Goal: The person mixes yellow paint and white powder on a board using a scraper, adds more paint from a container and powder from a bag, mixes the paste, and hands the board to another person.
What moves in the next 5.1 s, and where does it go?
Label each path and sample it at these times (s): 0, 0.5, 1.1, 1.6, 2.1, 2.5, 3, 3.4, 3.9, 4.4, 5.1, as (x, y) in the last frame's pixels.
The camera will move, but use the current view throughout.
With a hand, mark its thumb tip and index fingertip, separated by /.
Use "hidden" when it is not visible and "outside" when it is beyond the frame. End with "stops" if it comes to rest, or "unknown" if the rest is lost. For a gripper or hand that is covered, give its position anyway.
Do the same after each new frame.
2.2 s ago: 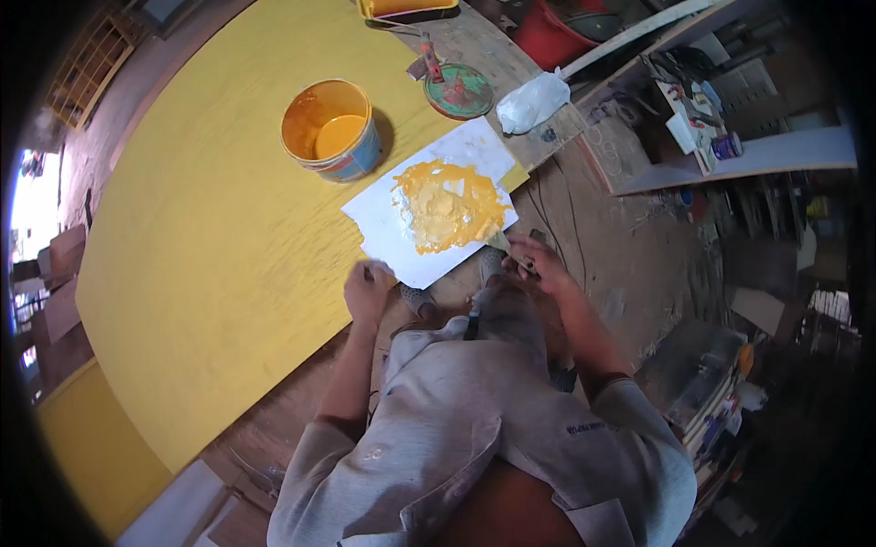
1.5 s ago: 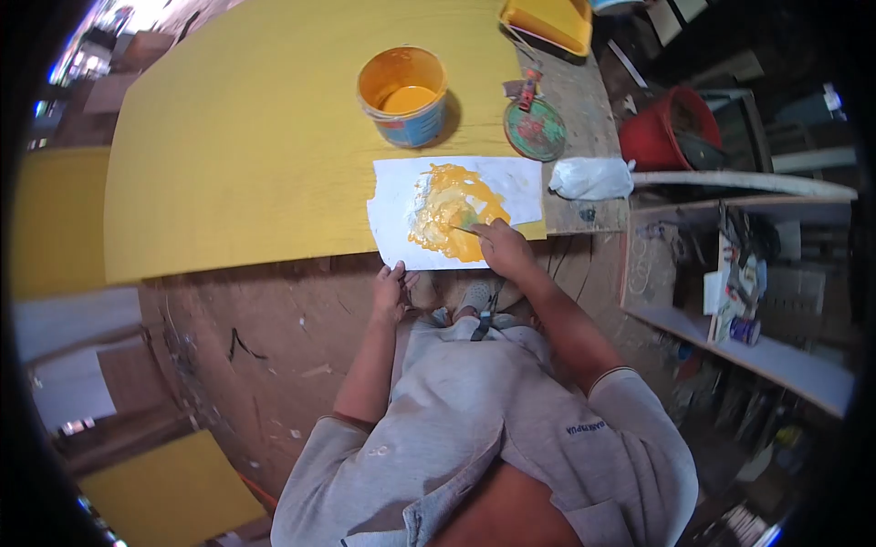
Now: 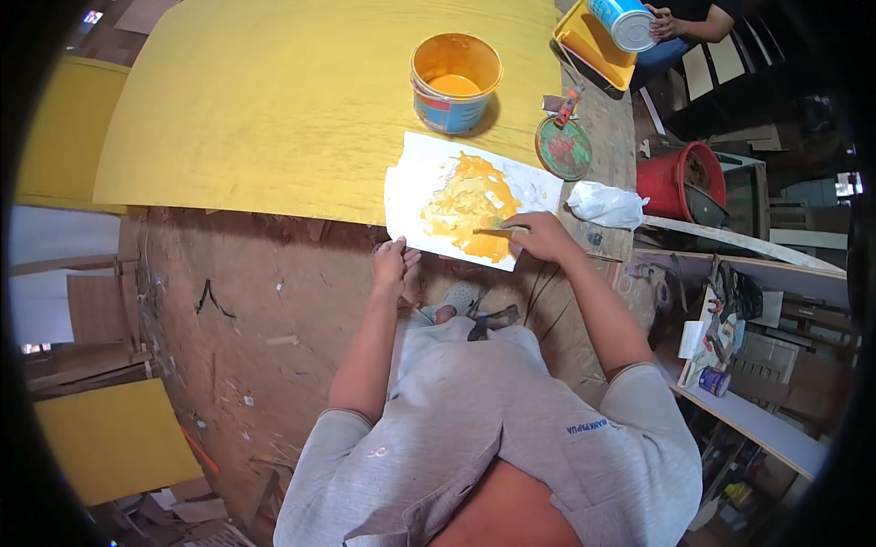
paint scraper: (498, 230) (510, 239) (485, 211) (456, 173) (445, 179) (477, 215) (491, 220) (491, 229) (520, 245) (511, 227) (521, 219)
right hand: (516, 235)/(504, 223) (519, 234)/(506, 231) (494, 226)/(487, 213) (467, 180)/(464, 177) (461, 187)/(455, 184) (489, 217)/(482, 211) (499, 239)/(495, 224) (498, 244)/(492, 230) (530, 241)/(516, 235) (516, 241)/(510, 226) (528, 234)/(519, 219)

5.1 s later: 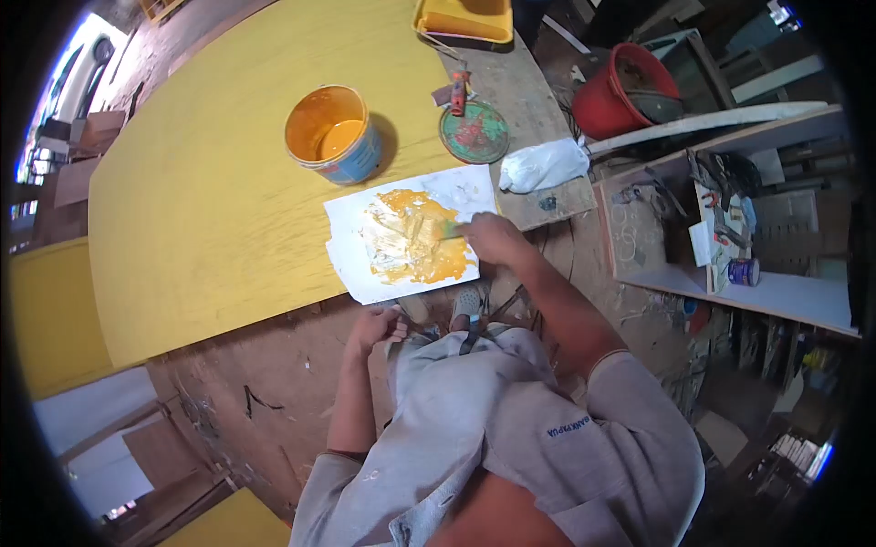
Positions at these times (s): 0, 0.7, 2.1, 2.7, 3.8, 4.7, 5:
white plastic bag of powder: (543, 165) (557, 162) (441, 284) (437, 281) (488, 238) (542, 171) (542, 171)
left hand: (397, 306)/(400, 318) (533, 181)/(530, 143) (417, 267)/(440, 271) (414, 267)/(436, 272) (473, 247)/(468, 236) (362, 277)/(356, 282) (359, 283)/(349, 293)
right hand: (469, 241)/(456, 230) (577, 170)/(589, 144) (449, 241)/(451, 235) (448, 235)/(454, 229) (517, 214)/(512, 206) (508, 224)/(497, 203) (485, 236)/(473, 220)

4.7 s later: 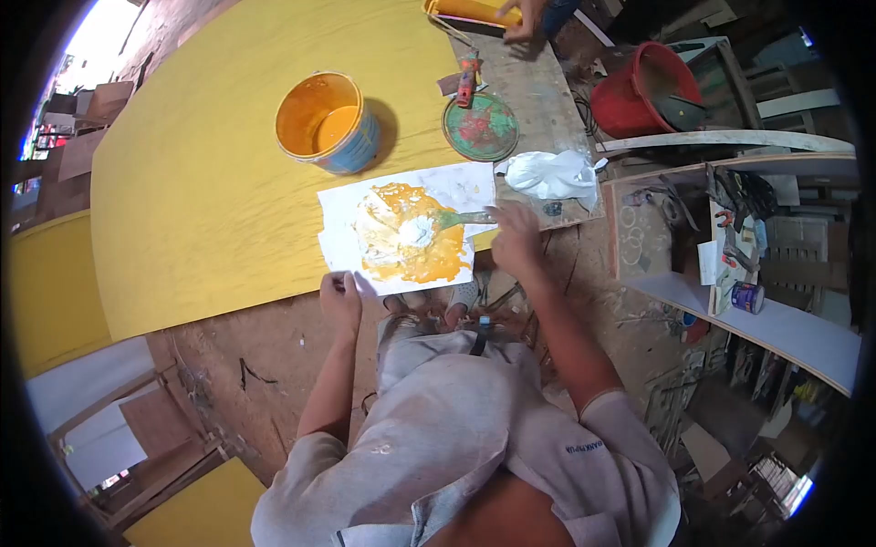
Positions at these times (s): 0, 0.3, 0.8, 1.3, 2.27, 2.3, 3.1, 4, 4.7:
paint scraper: (460, 217) (457, 228) (430, 250) (411, 232) (385, 230) (385, 231) (358, 217) (356, 223) (405, 243)
left hand: (352, 273)/(346, 277) (350, 277)/(339, 285) (353, 285)/(354, 297) (355, 282)/(364, 297) (349, 282)/(353, 296) stops
right hand: (506, 232)/(496, 209) (481, 242)/(470, 223) (431, 267)/(438, 250) (410, 251)/(418, 237) (391, 236)/(399, 231) (389, 239)/(397, 235) (361, 225)/(369, 223) (366, 234)/(370, 228) (422, 251)/(422, 244)

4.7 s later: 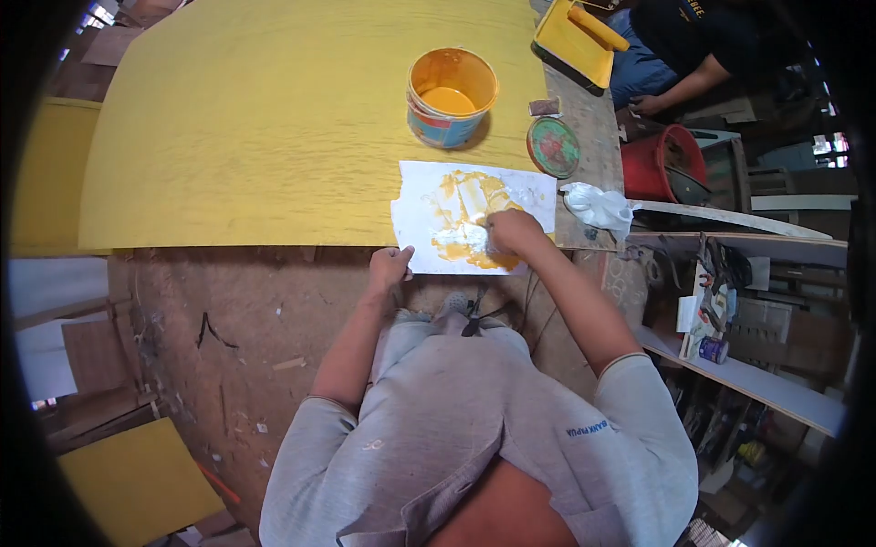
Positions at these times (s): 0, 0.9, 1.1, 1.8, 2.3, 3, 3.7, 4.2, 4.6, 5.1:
paint scraper: (483, 223) (501, 263) (495, 238) (495, 248) (495, 232) (492, 240) (513, 248) (512, 248) (524, 249) (502, 267)
blue tub of yellow paint: (450, 97) (450, 97) (450, 97) (450, 97) (449, 96) (479, 134) (498, 162) (497, 165) (488, 158) (448, 104)
left hand: (412, 248)/(407, 263) (413, 247)/(409, 261) (413, 247)/(409, 261) (403, 211)/(391, 226) (426, 100)/(427, 112) (442, 168)/(437, 120) (454, 203)/(457, 145) (456, 209)/(455, 154) (451, 196)/(449, 147) (424, 127)/(435, 128)
right hand: (501, 233)/(496, 229) (512, 264)/(502, 259) (506, 256)/(504, 243) (498, 268)/(495, 252) (497, 254)/(495, 239) (493, 262)/(490, 246) (513, 270)/(512, 257) (515, 273)/(509, 254) (530, 272)/(526, 258) (513, 267)/(502, 261)

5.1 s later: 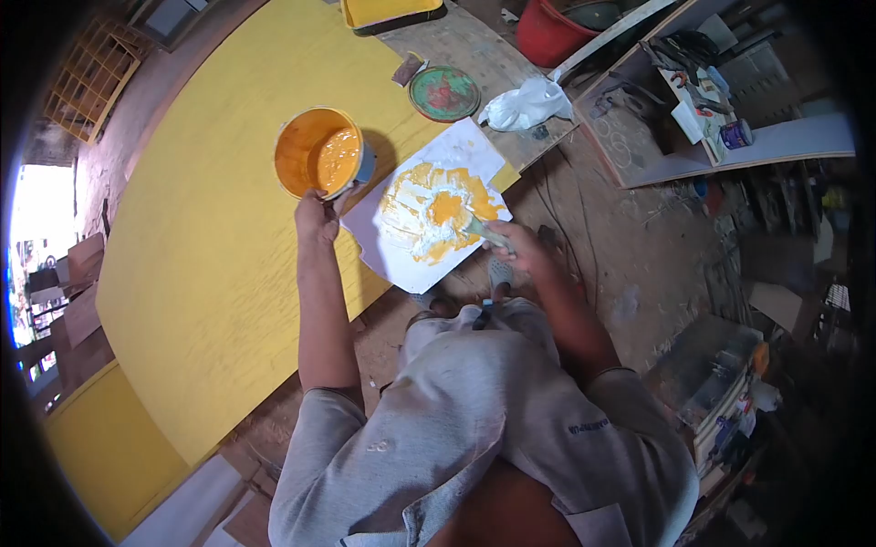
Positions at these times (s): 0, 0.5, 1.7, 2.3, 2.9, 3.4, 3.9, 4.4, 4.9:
paint scraper: (483, 231) (467, 217) (452, 186) (447, 206) (501, 252) (448, 223) (459, 222) (429, 210) (424, 218)
blue tub of yellow paint: (324, 153) (303, 152) stops
left hand: (321, 191)/(331, 180) (309, 185)/(313, 183) (368, 260)/(346, 223) stops
right hand: (491, 224)/(480, 225) (476, 235)/(475, 223) (457, 192)/(461, 193) (458, 200)/(462, 211) (509, 247)/(497, 246) (462, 238)/(452, 228) (469, 234)/(461, 222) (446, 229)/(440, 218) (435, 233)/(431, 223)

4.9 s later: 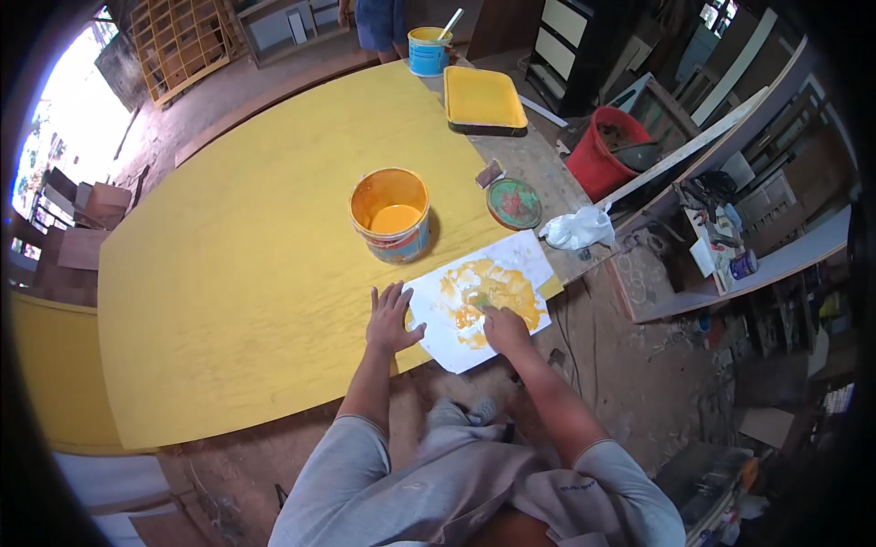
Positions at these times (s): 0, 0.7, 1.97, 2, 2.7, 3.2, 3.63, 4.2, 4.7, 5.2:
paint scraper: (482, 304) (480, 298) (475, 288) (474, 289) (480, 322) (513, 355) (490, 305) (495, 315) (502, 320) (525, 324)
right hand: (488, 319)/(485, 310) (493, 312)/(491, 304) (487, 301)/(483, 296) (484, 301)/(480, 298) (491, 325)/(486, 323) (522, 353)/(511, 350) (499, 325)/(496, 311) (501, 330)/(496, 315) (517, 328)/(508, 319) (532, 317)/(521, 316)

